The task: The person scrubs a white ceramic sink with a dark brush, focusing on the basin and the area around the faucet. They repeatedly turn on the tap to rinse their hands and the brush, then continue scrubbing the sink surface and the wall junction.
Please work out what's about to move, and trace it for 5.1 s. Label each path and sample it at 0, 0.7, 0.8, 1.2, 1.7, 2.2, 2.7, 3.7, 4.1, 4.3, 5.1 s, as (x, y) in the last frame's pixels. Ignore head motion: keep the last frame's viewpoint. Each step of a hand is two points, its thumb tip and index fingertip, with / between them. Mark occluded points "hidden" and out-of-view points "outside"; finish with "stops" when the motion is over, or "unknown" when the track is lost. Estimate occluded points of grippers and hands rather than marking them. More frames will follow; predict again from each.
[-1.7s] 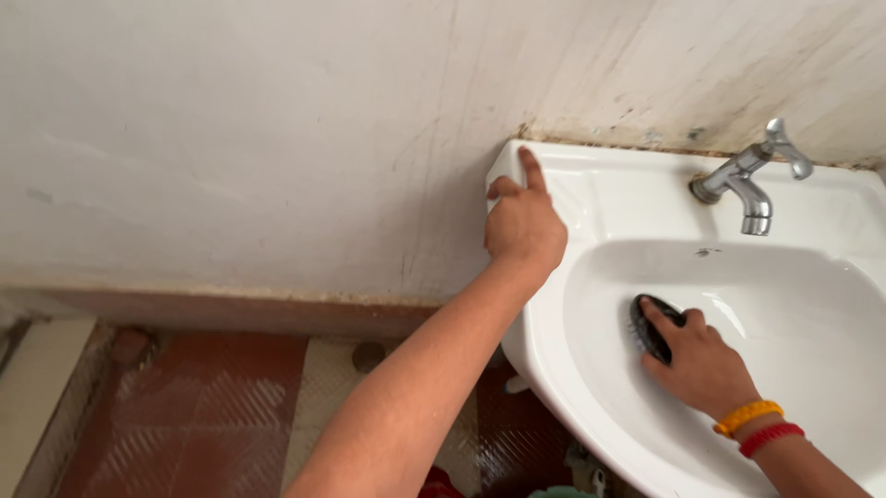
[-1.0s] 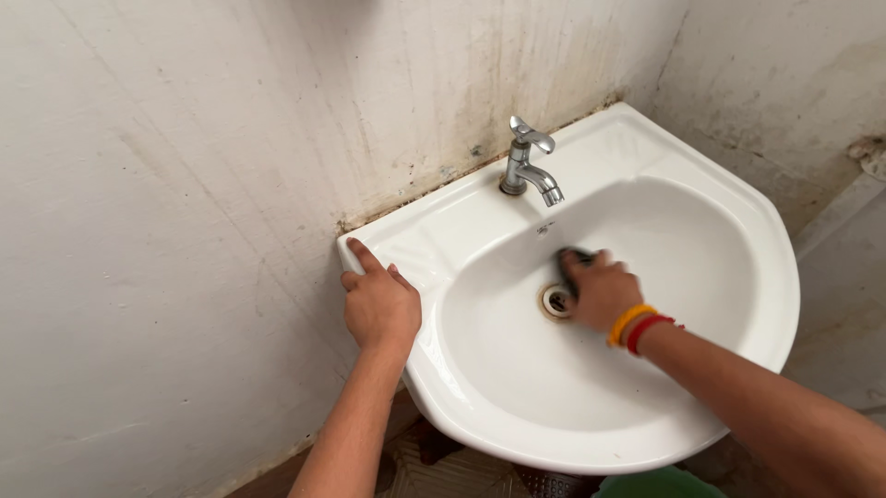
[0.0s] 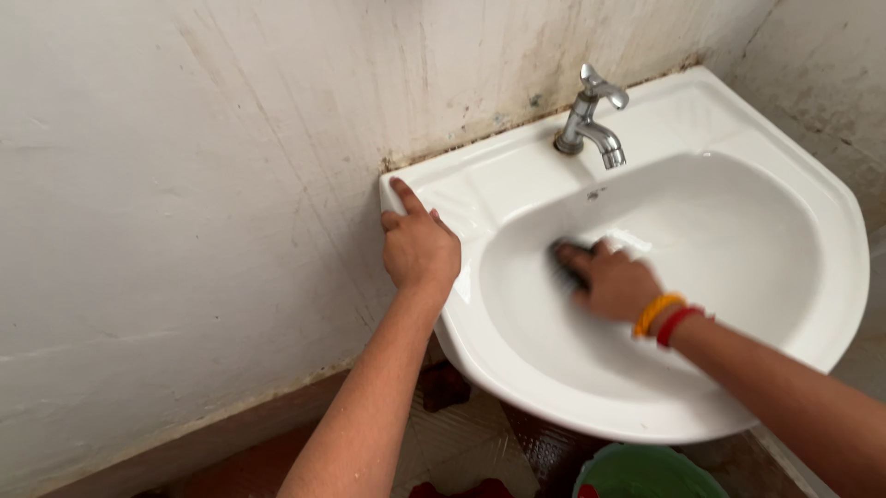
black scrub brush with blue and white bristles: (574, 264) (662, 243) (620, 282) (640, 260) (590, 278) (574, 293) (579, 341) (756, 358) (518, 338) (660, 367) (671, 443)
right hand: (583, 294)/(576, 248) (652, 283)/(646, 236) (626, 316)/(603, 273) (631, 297)/(615, 252) (596, 307)/(588, 261) (584, 323)/(563, 279) (570, 343)/(566, 299) (695, 382)/(724, 346) (510, 379)/(531, 321) (639, 409)/(639, 332) (663, 490)/(612, 404)

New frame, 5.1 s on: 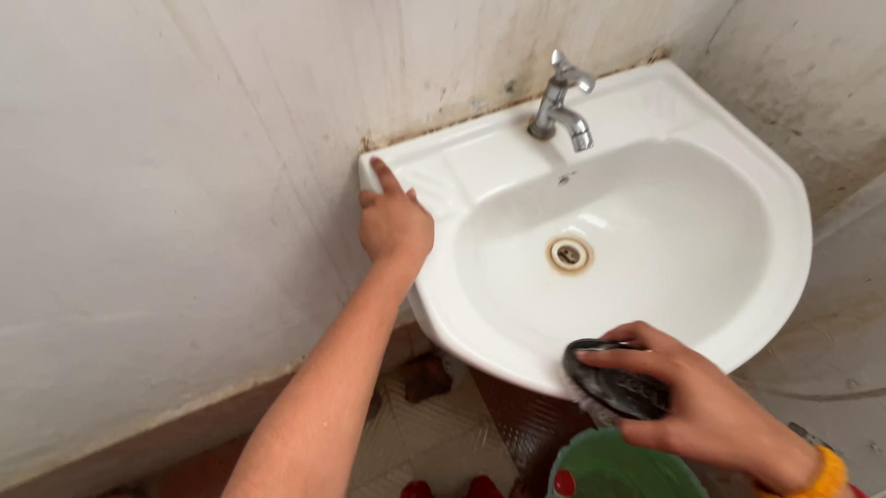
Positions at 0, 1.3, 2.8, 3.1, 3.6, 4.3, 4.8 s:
black scrub brush with blue and white bristles: (619, 379) (562, 325) (704, 250) (497, 322) (668, 239) (615, 217) (569, 241)
right hand: (613, 421)/(568, 350) (548, 322)/(532, 292) (637, 293)/(646, 254) (516, 333)/(496, 300) (601, 275)/(618, 227) (603, 251)/(575, 221) (565, 263)/(564, 222)

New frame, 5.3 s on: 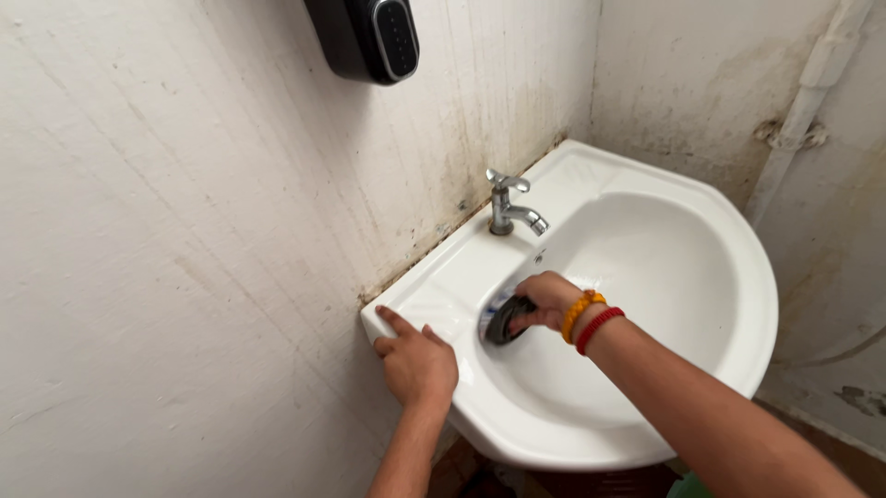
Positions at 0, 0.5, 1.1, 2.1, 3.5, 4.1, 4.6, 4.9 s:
black scrub brush with blue and white bristles: (509, 318) (528, 316) (593, 235) (614, 260) (553, 185) stops
left hand: (424, 326)/(373, 309) (428, 329)/(378, 311) (433, 320)/(390, 306) (424, 313)/(388, 299) (449, 310)/(417, 287) (448, 312)/(422, 292) (467, 333)/(435, 297) (512, 315)/(495, 276)
right hand: (519, 287)/(521, 296) (540, 286)/(538, 299) (592, 230)/(592, 231) (602, 238)/(593, 252) (546, 209)/(543, 211) (561, 233)/(551, 231) (548, 234)/(538, 245) (559, 229)/(548, 233)

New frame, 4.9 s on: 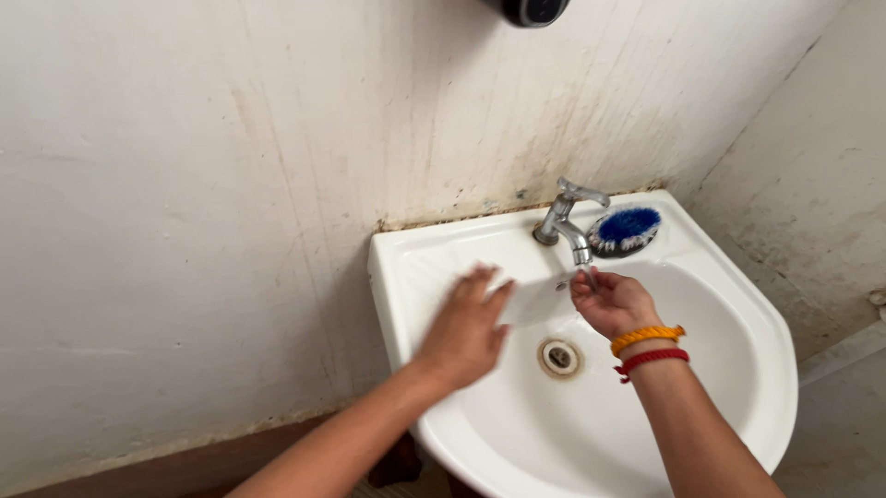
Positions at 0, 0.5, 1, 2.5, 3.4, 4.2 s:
left hand: (504, 326)/(510, 280) (583, 286)/(601, 296) (552, 253)/(559, 272) (529, 265)/(515, 235) (559, 254)/(536, 223) (542, 268)/(544, 258)
right hand: (598, 274)/(586, 271) (684, 374)/(669, 368) (629, 315)/(617, 306) (637, 164)/(613, 174) (612, 272)/(586, 269) (595, 226)/(591, 204)

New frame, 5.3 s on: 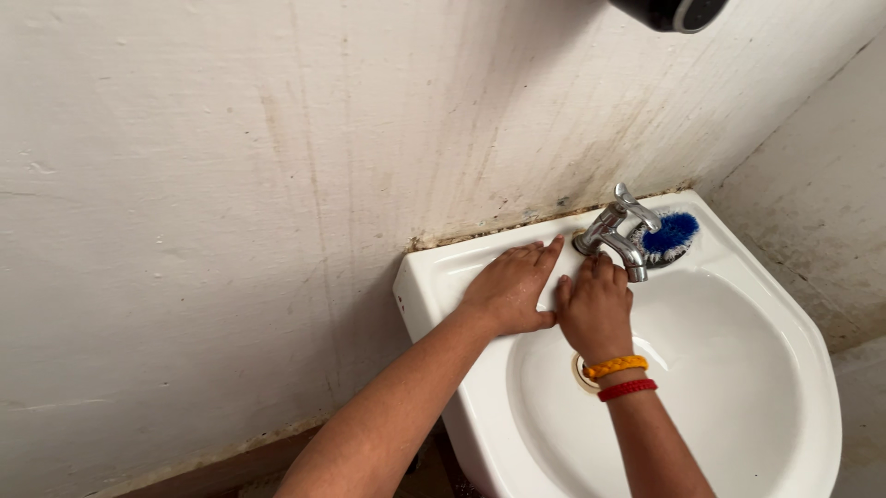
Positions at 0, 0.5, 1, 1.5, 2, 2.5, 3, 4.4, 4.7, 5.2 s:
left hand: (552, 319)/(556, 237) (555, 319)/(556, 239) (563, 326)/(555, 236) (560, 293)/(579, 243) (573, 285)/(593, 232) (569, 287)/(581, 234) (579, 282)/(586, 222) (576, 289)/(590, 236) (568, 291)/(588, 238) (569, 293)/(589, 238)
right hand: (563, 279)/(586, 259) (563, 301)/(561, 269) (568, 315)/(579, 275) (558, 345)/(576, 277) (555, 347)/(576, 269) (557, 347)/(582, 269) (553, 343)/(581, 264) (551, 357)/(579, 272) (554, 360)/(572, 272) (583, 375)/(580, 287)

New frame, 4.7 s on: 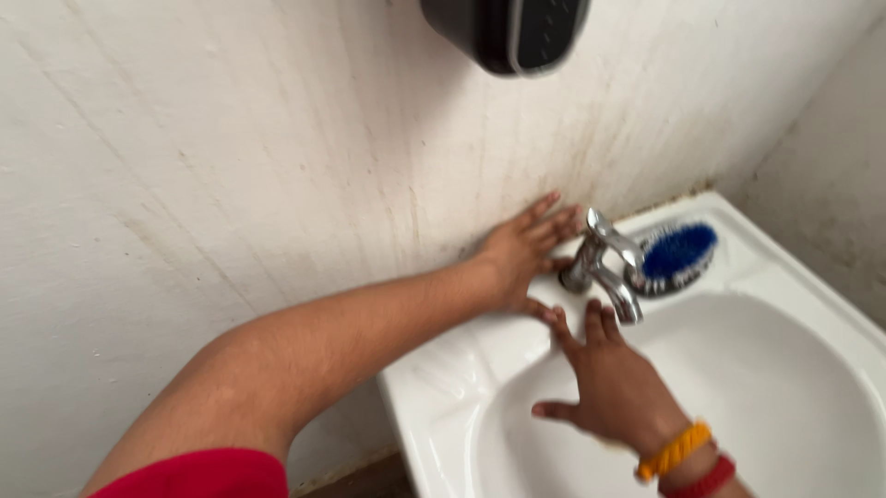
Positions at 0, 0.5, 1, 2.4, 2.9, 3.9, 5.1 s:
black scrub brush with blue and white bristles: (673, 257) (673, 257) (673, 257) (673, 257) (673, 257) (735, 236) (651, 244)
left hand: (551, 325)/(574, 257) (556, 325)/(577, 257) (555, 330)/(569, 254) (551, 368)/(525, 300) (496, 454)/(477, 370) (510, 375)/(419, 321) (500, 356)/(401, 322)
right hand: (537, 411)/(552, 302) (573, 427)/(562, 320) (576, 428)/(569, 320) (569, 410)/(561, 312) (597, 400)/(592, 348) (773, 228)/(805, 199) (671, 271)/(663, 231)

